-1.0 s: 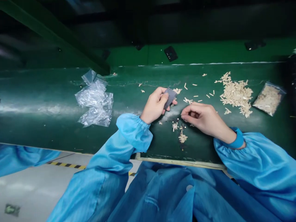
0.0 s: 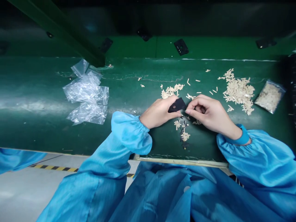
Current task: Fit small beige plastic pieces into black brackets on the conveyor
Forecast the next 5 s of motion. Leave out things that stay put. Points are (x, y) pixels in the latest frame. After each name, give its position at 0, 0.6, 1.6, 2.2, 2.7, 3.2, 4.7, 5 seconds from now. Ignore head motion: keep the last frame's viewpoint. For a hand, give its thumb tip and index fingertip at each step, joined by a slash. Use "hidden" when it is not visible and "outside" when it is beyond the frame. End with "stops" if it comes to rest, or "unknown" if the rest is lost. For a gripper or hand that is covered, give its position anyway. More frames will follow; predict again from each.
black plastic bracket: (177, 105) (173, 101) (171, 96) (172, 97) (171, 97) (171, 96) (174, 101) (175, 102)
small beige plastic piece: hidden (184, 110) (181, 103) (183, 105) (183, 105) (182, 104) (182, 106) (184, 103)
left hand: (181, 114)/(178, 108) (182, 108)/(178, 103) (183, 102)/(177, 100) (186, 104)/(179, 101) (185, 103)/(177, 101) (178, 102)/(174, 97) (178, 103)/(177, 97) (180, 104)/(179, 98)
right hand: (186, 111)/(188, 112) (186, 111)/(185, 110) (184, 105)/(183, 106) (186, 107)/(182, 107) (187, 108)/(182, 108) (182, 104)/(184, 105) (182, 108)/(186, 110) (184, 105)/(187, 107)

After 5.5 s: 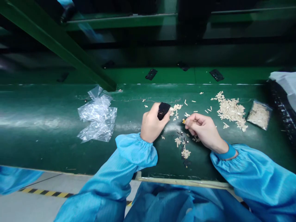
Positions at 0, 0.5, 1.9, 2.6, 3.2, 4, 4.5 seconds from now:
black plastic bracket: (163, 111) (172, 116) (173, 122) (175, 125) (174, 73) (156, 84) (181, 111)
small beige plastic piece: (184, 121) (183, 123) (188, 115) (189, 115) (190, 115) stops
left hand: (171, 114)/(167, 109) (181, 123)/(176, 117) (181, 128)/(177, 120) (184, 133)/(179, 121) (175, 77)/(171, 68) (161, 87)/(158, 84) (183, 108)/(184, 108)
right hand: (186, 125)/(186, 124) (184, 126)/(185, 126) (192, 117)/(189, 116) (185, 131)/(189, 133) (191, 117)/(192, 121) (193, 116)/(193, 119) (193, 114)/(195, 117)

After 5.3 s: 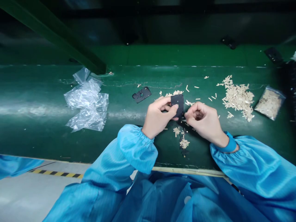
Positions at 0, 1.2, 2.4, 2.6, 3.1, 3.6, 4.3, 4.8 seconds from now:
black plastic bracket: (177, 105) (178, 105) (178, 107) (180, 108) (180, 106) (176, 104) (180, 103) (230, 55)
black plastic bracket: (130, 39) (130, 39) (130, 39) (130, 39) (130, 39) (130, 39) (130, 39) (159, 30)
left hand: (179, 107)/(179, 102) (179, 106)/(180, 102) (180, 105)/(181, 103) (181, 107)/(183, 104) (181, 105)/(179, 107) (178, 102)/(176, 105) (184, 101)/(180, 102) (169, 42)/(172, 41)
right hand: (186, 117)/(188, 118) (184, 116)/(188, 116) (186, 118)/(190, 118) (190, 114)/(188, 117) (190, 112)/(189, 113) (184, 115)/(187, 113) (184, 106)/(188, 108) (196, 105)/(191, 101)

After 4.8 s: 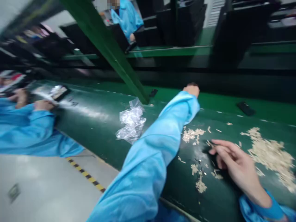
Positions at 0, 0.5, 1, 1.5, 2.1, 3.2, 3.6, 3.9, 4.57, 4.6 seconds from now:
black plastic bracket: (192, 85) (200, 126) (191, 141) (192, 142) (194, 147) (195, 146) (190, 140) (194, 145) stops
small beige plastic piece: hidden hidden hidden (202, 156) (205, 149) (205, 151) (207, 151) (204, 151) stops
left hand: (199, 90)/(200, 89) (200, 124)/(204, 121) (196, 139)/(200, 133) (197, 142)/(199, 138) (207, 153)/(201, 145) (202, 150)/(199, 143) (197, 143)/(194, 138) (198, 151)/(198, 142) (201, 151)/(198, 144) (201, 151)/(198, 144)
right hand: (217, 149)/(213, 142) (213, 152)/(212, 153) (202, 163)/(202, 163) (205, 158)/(205, 161) (207, 151)/(206, 153) (203, 153)/(207, 156) (206, 154)/(209, 155) (205, 154)/(208, 156) (204, 156)/(202, 155) (205, 156)/(203, 155)

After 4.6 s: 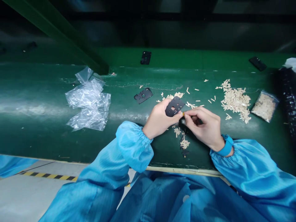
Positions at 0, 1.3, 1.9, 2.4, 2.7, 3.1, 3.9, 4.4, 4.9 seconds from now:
black plastic bracket: (174, 107) (179, 109) stops
left hand: (182, 114)/(178, 108) (178, 108)/(179, 112) (179, 109)/(177, 98) (180, 110)/(173, 107) (178, 107)/(170, 106) stops
right hand: (185, 117)/(183, 117) (186, 121)/(189, 121) (189, 118)/(192, 118) (188, 120)/(190, 119) (186, 125)/(187, 124) (186, 125)/(186, 123) stops

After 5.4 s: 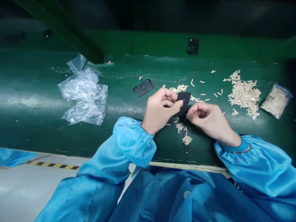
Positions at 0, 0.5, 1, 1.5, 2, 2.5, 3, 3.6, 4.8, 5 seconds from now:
black plastic bracket: (182, 104) (183, 105) (184, 105) (181, 102) (181, 100) (183, 101) (184, 101) (179, 98) stops
left hand: (182, 103)/(175, 100) (183, 102)/(176, 100) (183, 103)/(177, 100) (183, 100)/(174, 98) (181, 97)/(172, 97) (185, 97)/(175, 99) (186, 97)/(178, 99) (180, 95)/(169, 99) stops
right hand: (188, 119)/(190, 119) (187, 118)/(189, 118) (189, 119)/(190, 118) (188, 112)/(189, 115) (190, 109)/(191, 112) (192, 110)/(192, 112) (193, 113)/(193, 107) (189, 110)/(190, 104) (188, 112)/(189, 109) (193, 109)/(190, 107)

